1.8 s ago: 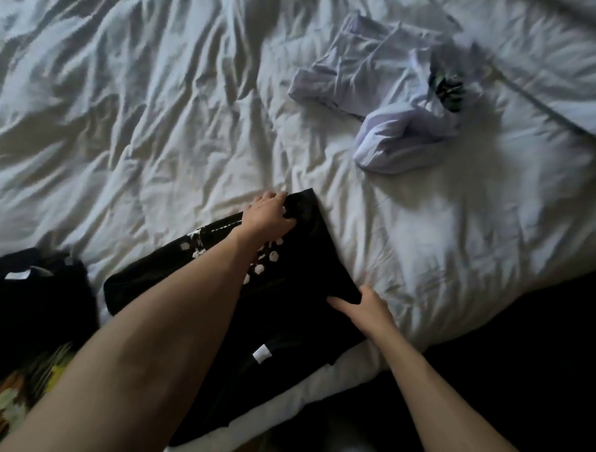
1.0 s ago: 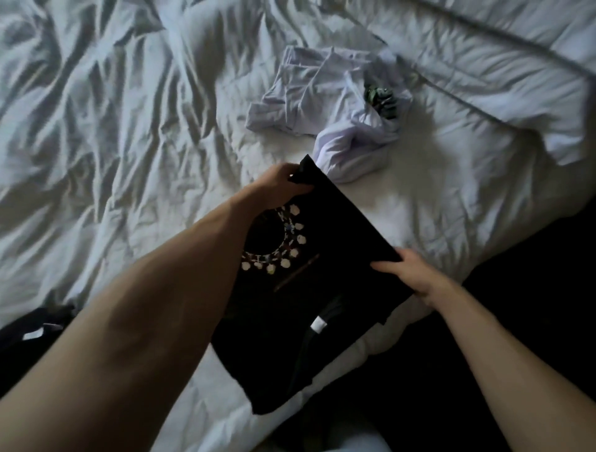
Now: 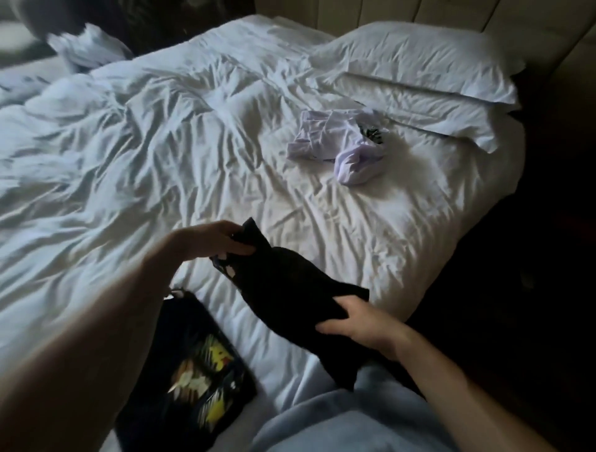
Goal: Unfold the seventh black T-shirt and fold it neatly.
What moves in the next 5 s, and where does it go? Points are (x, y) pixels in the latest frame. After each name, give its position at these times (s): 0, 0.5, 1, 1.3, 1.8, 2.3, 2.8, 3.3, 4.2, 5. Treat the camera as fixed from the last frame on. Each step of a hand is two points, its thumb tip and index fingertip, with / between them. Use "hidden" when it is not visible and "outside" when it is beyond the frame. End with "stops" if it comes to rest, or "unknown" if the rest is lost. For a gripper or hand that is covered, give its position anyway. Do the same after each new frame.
black T-shirt with white ring pattern: (296, 296) (282, 326) (279, 339) (282, 336) (297, 294) (278, 280) (180, 360) (165, 383) (163, 370) (166, 375)
left hand: (255, 255)/(250, 253) (248, 275)/(247, 271) (254, 279)/(243, 271) (254, 280)/(251, 279) (251, 266)/(252, 272) (226, 283)/(223, 281) (142, 439)/(143, 449) outside/(163, 439) (224, 389)/(210, 407) (174, 399)/(139, 421)
right hand: (317, 328)/(313, 319) (313, 323)/(313, 318) (314, 320)/(344, 315) (317, 319)/(337, 326) (322, 253)/(331, 255) (296, 237)/(295, 232) (142, 313)/(131, 308) (113, 346)/(112, 315) (227, 374)/(224, 378) (190, 356)/(188, 323)

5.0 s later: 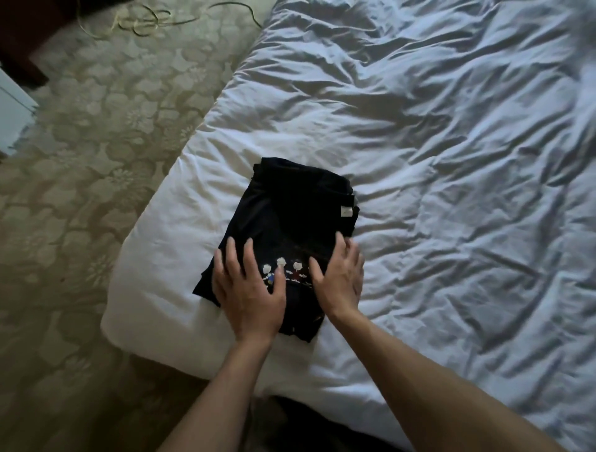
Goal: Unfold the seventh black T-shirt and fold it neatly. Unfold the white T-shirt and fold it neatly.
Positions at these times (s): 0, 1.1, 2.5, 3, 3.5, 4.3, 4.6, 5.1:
left hand: (277, 268)/(248, 247) (291, 191)/(288, 169) (434, 263)/(428, 259) outside outside outside outside outside
right hand: (314, 255)/(338, 232) (268, 276)/(287, 248) (436, 273)/(440, 266) outside outside outside outside outside

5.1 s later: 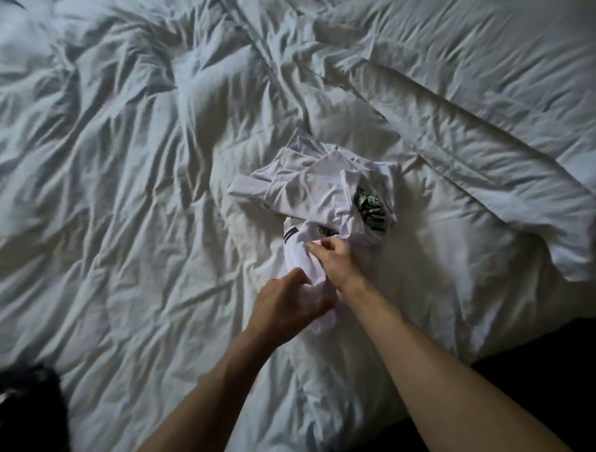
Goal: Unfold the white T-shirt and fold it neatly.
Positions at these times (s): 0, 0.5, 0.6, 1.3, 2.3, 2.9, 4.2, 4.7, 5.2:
white T-shirt with green lettering: (367, 209) (361, 219) (362, 218) (354, 166) (7, 313) outside outside outside outside
white T-shirt with yellow-black print: (312, 233) (306, 256) (310, 250) (163, 386) stops
left hand: (331, 299)/(305, 291) (320, 280)/(311, 283) (346, 289)/(311, 270) (358, 222)/(353, 218) outside unknown
right hand: (305, 242)/(310, 247) (332, 246)/(364, 230) (331, 246)/(366, 223) (330, 175)/(329, 174) outside outside unknown

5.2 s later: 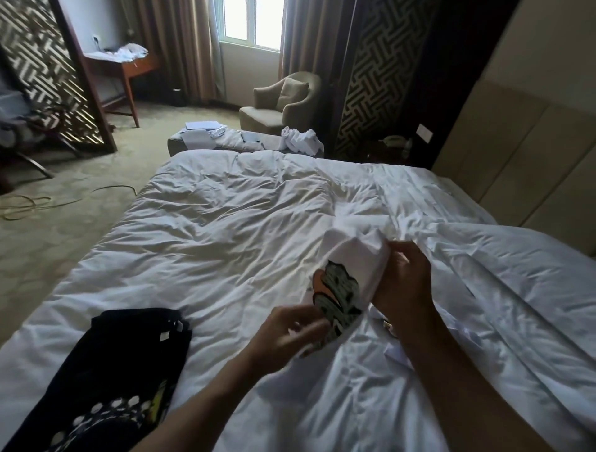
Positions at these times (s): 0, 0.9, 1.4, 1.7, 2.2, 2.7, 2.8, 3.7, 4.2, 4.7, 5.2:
white T-shirt with green lettering: (331, 303) (340, 328) (282, 297) (268, 296) (243, 309) (251, 296) (247, 301) (276, 299) (268, 336) (249, 378) outside
left hand: (328, 316)/(324, 328) (303, 284)/(308, 280) (270, 224)/(265, 219) (268, 254)/(281, 234) (234, 238)/(254, 215) (258, 214)/(260, 213) (252, 214)/(257, 211) (234, 224)/(239, 233) (199, 217)/(213, 211) (150, 229)/(142, 263) (162, 296)/(168, 312)
right hand: (380, 238)/(364, 234) (418, 263)/(397, 255) (348, 273)/(360, 291) (285, 259)/(278, 222) (267, 259)/(283, 256) (267, 227)/(269, 191) (261, 227)/(253, 188) (276, 217)/(305, 214) (352, 275)/(352, 279) (384, 271)/(378, 260) (439, 305)/(426, 310)

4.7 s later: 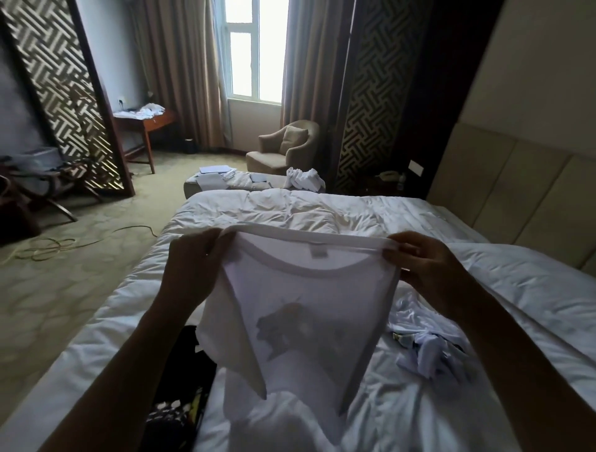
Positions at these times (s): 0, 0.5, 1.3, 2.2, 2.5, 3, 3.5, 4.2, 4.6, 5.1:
white T-shirt with green lettering: (300, 326) (332, 387) (302, 354) (299, 369) (300, 368) (298, 375) (294, 376) (295, 365) (293, 364) (292, 374)
left hand: (233, 231)/(226, 254) (259, 258)/(251, 278) (269, 282)/(271, 286) (273, 343)/(271, 344) (293, 330)/(297, 329) (279, 311)/(276, 306) (266, 304)/(256, 299) (258, 288)/(256, 292) (261, 302)/(250, 294) (239, 358)/(237, 361)
right hand: (384, 252)/(379, 245) (420, 270)/(410, 266) (329, 286)/(328, 288) (326, 329)/(330, 335) (306, 315)/(304, 321) (317, 313)/(321, 308) (325, 311)/(338, 308) (338, 295)/(336, 298) (325, 307)/(340, 292) (335, 358)/(346, 342)

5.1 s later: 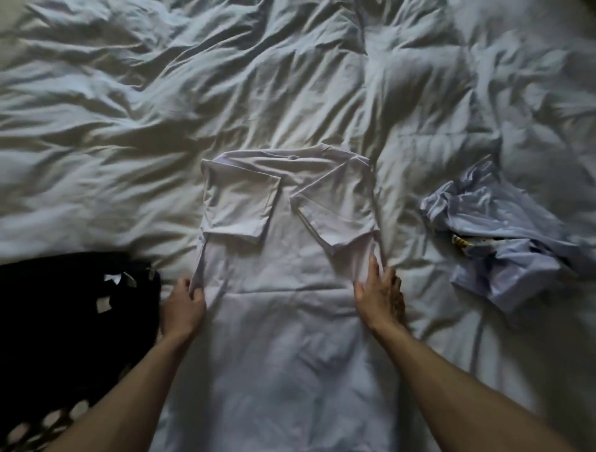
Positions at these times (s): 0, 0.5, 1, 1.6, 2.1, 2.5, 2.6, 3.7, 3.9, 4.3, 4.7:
white T-shirt with green lettering: (287, 298) (290, 301) (292, 302) (290, 281) (290, 268) (289, 265) (290, 265) (295, 371) (291, 369) (288, 351) (287, 340)
left hand: (198, 290)/(195, 292) (188, 413)/(190, 423) (211, 388)/(186, 372) (223, 178)/(202, 175) (251, 157)/(242, 166) (240, 140)/(240, 140) (238, 136)/(237, 135) (208, 431)/(199, 424) (204, 357)/(169, 349) (196, 278)/(193, 286) (182, 263)/(190, 273)
right hand: (356, 280)/(375, 254) (377, 402)/(387, 411) (373, 375)/(400, 361) (341, 184)/(369, 158) (334, 162)/(339, 162) (344, 160)/(349, 156) (347, 156)/(357, 151) (362, 443)/(366, 417) (364, 359)/(395, 338) (374, 275)/(381, 286) (381, 265)/(375, 275)

